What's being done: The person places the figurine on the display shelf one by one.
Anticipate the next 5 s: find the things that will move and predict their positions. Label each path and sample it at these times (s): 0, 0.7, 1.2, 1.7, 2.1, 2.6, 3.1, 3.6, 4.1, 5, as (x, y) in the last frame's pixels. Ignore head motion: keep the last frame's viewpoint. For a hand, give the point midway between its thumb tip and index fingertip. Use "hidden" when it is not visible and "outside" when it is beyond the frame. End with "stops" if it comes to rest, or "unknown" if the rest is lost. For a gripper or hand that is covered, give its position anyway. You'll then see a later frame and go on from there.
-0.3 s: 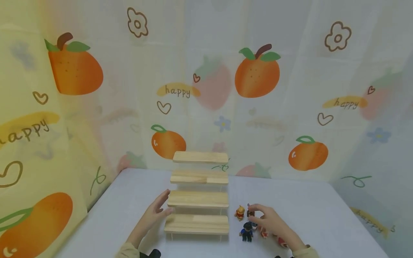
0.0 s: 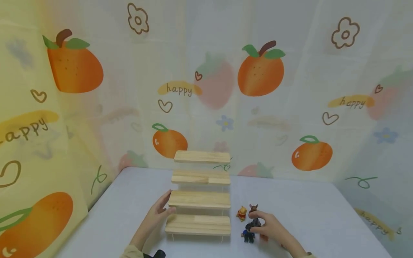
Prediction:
toy man with black hat and blue top: (249, 233) (248, 232) (248, 224) (248, 209) (246, 195) (241, 181) (230, 165) (220, 159) (218, 157) (202, 154)
right hand: (244, 222) (241, 227) (241, 218) (244, 204) (241, 190) (236, 175) (225, 159) (216, 152) (213, 150) (198, 147)

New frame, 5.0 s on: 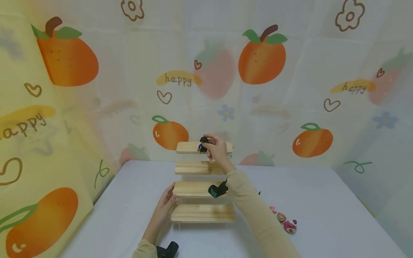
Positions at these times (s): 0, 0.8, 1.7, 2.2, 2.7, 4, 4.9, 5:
toy man with black hat and blue top: (203, 145) (192, 143) (187, 142) stops
right hand: (199, 139) (188, 137) (184, 134) (184, 136) (192, 135) (221, 145) (235, 168) (236, 171)

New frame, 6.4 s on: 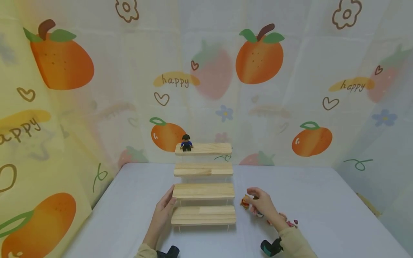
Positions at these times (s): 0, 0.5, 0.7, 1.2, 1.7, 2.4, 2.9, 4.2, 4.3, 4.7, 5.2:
Winnie the Pooh figurine: (245, 201) (246, 201) (246, 201) (246, 201) (244, 196) (245, 190) (245, 184) (231, 166) (229, 164) (219, 155) (207, 150)
right hand: (241, 194) (241, 198) (240, 198) (241, 197) (240, 191) (241, 185) (243, 180) (229, 160) (228, 158) (218, 150) (206, 146)

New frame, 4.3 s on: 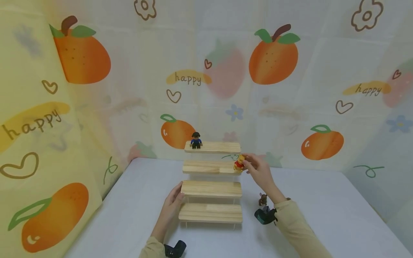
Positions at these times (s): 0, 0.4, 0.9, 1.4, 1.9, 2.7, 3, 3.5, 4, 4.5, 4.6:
Winnie the Pooh figurine: (239, 163) (230, 154) (218, 149) (212, 144) stops
right hand: (237, 158) (228, 149) (216, 144) (209, 139) (205, 138) (206, 137) (205, 137) (207, 137) (212, 135) (213, 142) (217, 143)

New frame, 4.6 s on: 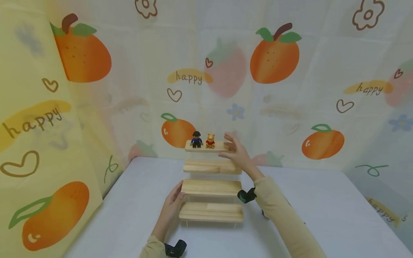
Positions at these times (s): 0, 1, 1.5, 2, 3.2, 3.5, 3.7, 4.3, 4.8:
right hand: (217, 143) (243, 160) (251, 171) (258, 190) (262, 208) stops

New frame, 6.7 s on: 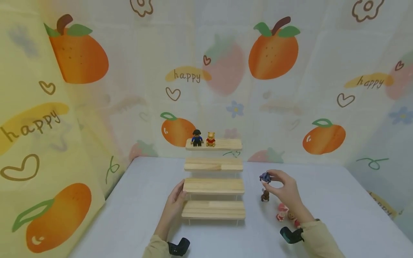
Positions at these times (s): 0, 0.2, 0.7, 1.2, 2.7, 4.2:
blue-gray animal figurine: (265, 178) (262, 174) (255, 165) (245, 159) (226, 144) (223, 142)
right hand: (260, 178) (257, 173) (250, 165) (241, 158) (222, 144) (220, 140)

